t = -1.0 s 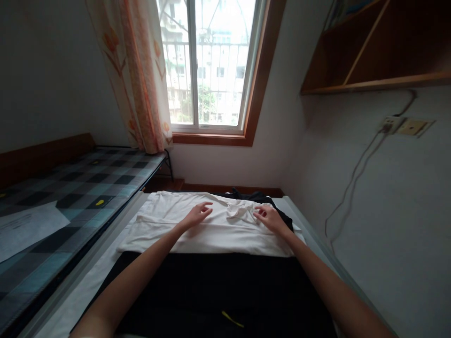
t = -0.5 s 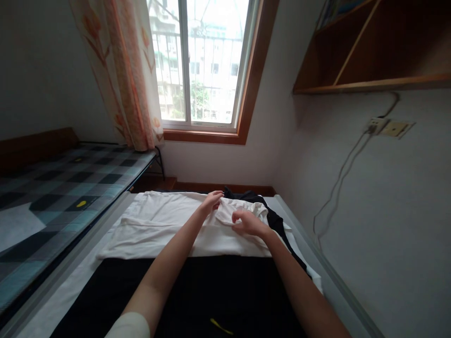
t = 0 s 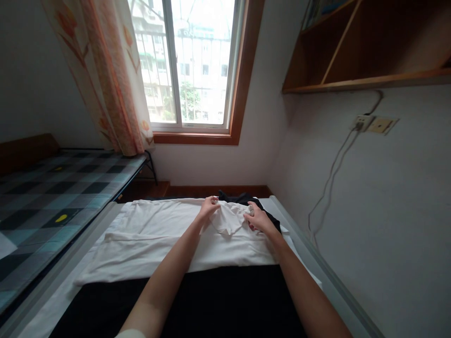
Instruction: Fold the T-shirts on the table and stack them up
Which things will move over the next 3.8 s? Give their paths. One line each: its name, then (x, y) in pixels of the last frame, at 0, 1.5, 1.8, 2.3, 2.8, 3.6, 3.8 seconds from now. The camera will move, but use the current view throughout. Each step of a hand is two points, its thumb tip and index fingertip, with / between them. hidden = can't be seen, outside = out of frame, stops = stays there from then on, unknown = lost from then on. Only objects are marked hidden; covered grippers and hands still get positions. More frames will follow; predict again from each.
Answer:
left hand: (220, 206)/(220, 200) (219, 205)/(220, 195) (217, 206)/(220, 197) (185, 203)/(187, 203) (145, 203)/(150, 201) (112, 245)/(119, 244) (122, 245)/(126, 245)
right hand: (246, 214)/(246, 205) (246, 199)/(244, 199) (225, 229)/(227, 230) (245, 205)/(242, 203) (249, 199)/(247, 198) (268, 236)/(265, 235) (259, 232)/(257, 230)

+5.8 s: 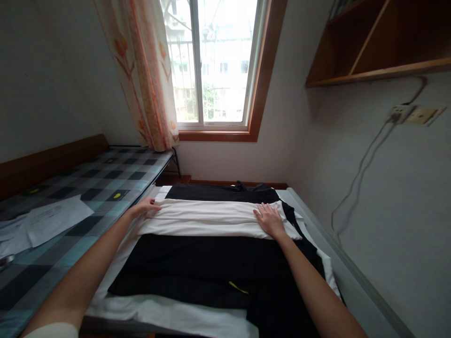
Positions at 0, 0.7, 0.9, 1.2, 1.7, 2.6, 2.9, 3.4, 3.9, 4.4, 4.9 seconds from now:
white T-shirt: (214, 218) (227, 219) (237, 218) (237, 218) stops
left hand: (162, 208)/(158, 207) (191, 196)/(187, 193) (213, 208)/(211, 201) (213, 208)/(214, 202) (218, 205)/(217, 198) (186, 230)/(192, 222) (184, 226)/(189, 222) (188, 232)/(193, 221) stops

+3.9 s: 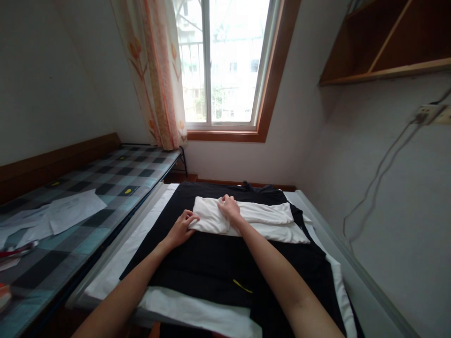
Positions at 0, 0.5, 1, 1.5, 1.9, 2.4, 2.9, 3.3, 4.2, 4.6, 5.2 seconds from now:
white T-shirt: (247, 219) (247, 218) (246, 218) (246, 219) (244, 219) (244, 219) (244, 219) (238, 217) (229, 217) stops
left hand: (194, 228)/(200, 220) (193, 228)/(200, 221) (193, 229)/(200, 221) (223, 216)/(223, 209) (233, 214)/(231, 211) (229, 210)/(229, 208) (234, 205)/(231, 203) (236, 221)/(234, 206) (231, 221)/(232, 208) (231, 219)/(230, 207) (232, 218)/(234, 209)
right hand: (220, 202)/(222, 202) (219, 200)/(220, 191) (223, 214)/(227, 204) (282, 208)/(287, 204) (282, 206)/(282, 204) (283, 210)/(284, 207) (281, 212)/(280, 209) (259, 201)/(260, 199) (237, 201)/(237, 201) stops

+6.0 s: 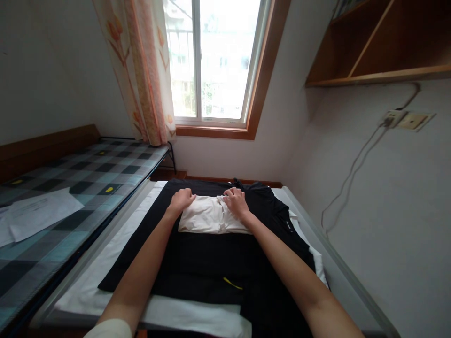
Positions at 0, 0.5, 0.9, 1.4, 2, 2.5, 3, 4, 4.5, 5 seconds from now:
white T-shirt: (216, 214) (217, 213) (218, 214) (217, 215) (217, 212) (217, 212) (216, 214) (238, 214) (232, 213) (217, 214)
left hand: (198, 197)/(193, 201) (194, 198)/(191, 194) (191, 194)/(190, 196) (194, 194)/(195, 192) (225, 229)/(227, 229) (223, 226)/(225, 229) (232, 223)/(232, 209) (228, 219)/(229, 203) (219, 195)/(223, 196) (211, 203)/(207, 191)
right hand: (223, 197)/(224, 196) (185, 230)/(189, 225) (181, 227)/(182, 224) (199, 209)/(200, 212) (224, 197)/(225, 198) (224, 194)/(223, 195) (238, 194)/(239, 196) (259, 204)/(262, 202) (246, 191)/(246, 193) (219, 216)/(217, 205)

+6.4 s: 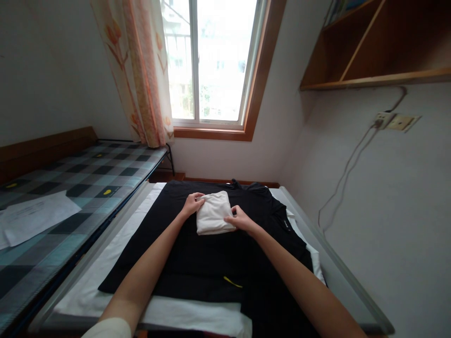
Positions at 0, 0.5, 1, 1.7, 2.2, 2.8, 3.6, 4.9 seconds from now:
white T-shirt: (215, 213) (231, 211) (230, 211) (225, 211) (226, 212) (225, 211) (258, 179) (285, 195)
black T-shirt with white logo: (216, 247) (216, 247) (216, 247) (213, 246) (212, 246) (212, 246) (202, 247) (208, 247)
left hand: (204, 199)/(205, 196) (215, 210)/(214, 203) (209, 204)/(209, 199) (196, 205)/(193, 195) (151, 201)/(143, 202) (153, 200)/(148, 203) (143, 203)/(138, 205) (165, 207)/(161, 199)
right hand: (223, 217)/(228, 212) (243, 202)/(246, 203) (238, 209)/(241, 204) (234, 212)/(238, 205) (234, 213)/(239, 206) (232, 212)/(237, 205) (266, 175)/(263, 168) (241, 211)/(242, 202)

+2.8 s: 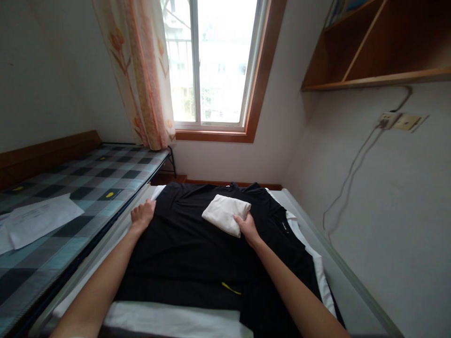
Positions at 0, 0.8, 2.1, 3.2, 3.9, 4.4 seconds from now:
white T-shirt: (226, 214) (259, 182) (288, 198) stops
black T-shirt with white logo: (213, 250) (203, 251) (209, 251) (211, 233) (208, 230) (206, 227)
larger white T-shirt: (169, 316) (169, 316) (170, 312) (176, 286) (172, 281) (168, 276)
left hand: (154, 203)/(149, 206) (144, 206)/(139, 208) (166, 210)/(163, 201) (167, 199)/(166, 193) (165, 216)/(164, 204) (163, 213)/(162, 205)
right hand: (233, 215)/(239, 208) (267, 177)/(264, 170) (243, 214)/(243, 204) (250, 211)/(254, 203) (249, 211)/(250, 203) (250, 210)/(251, 204)

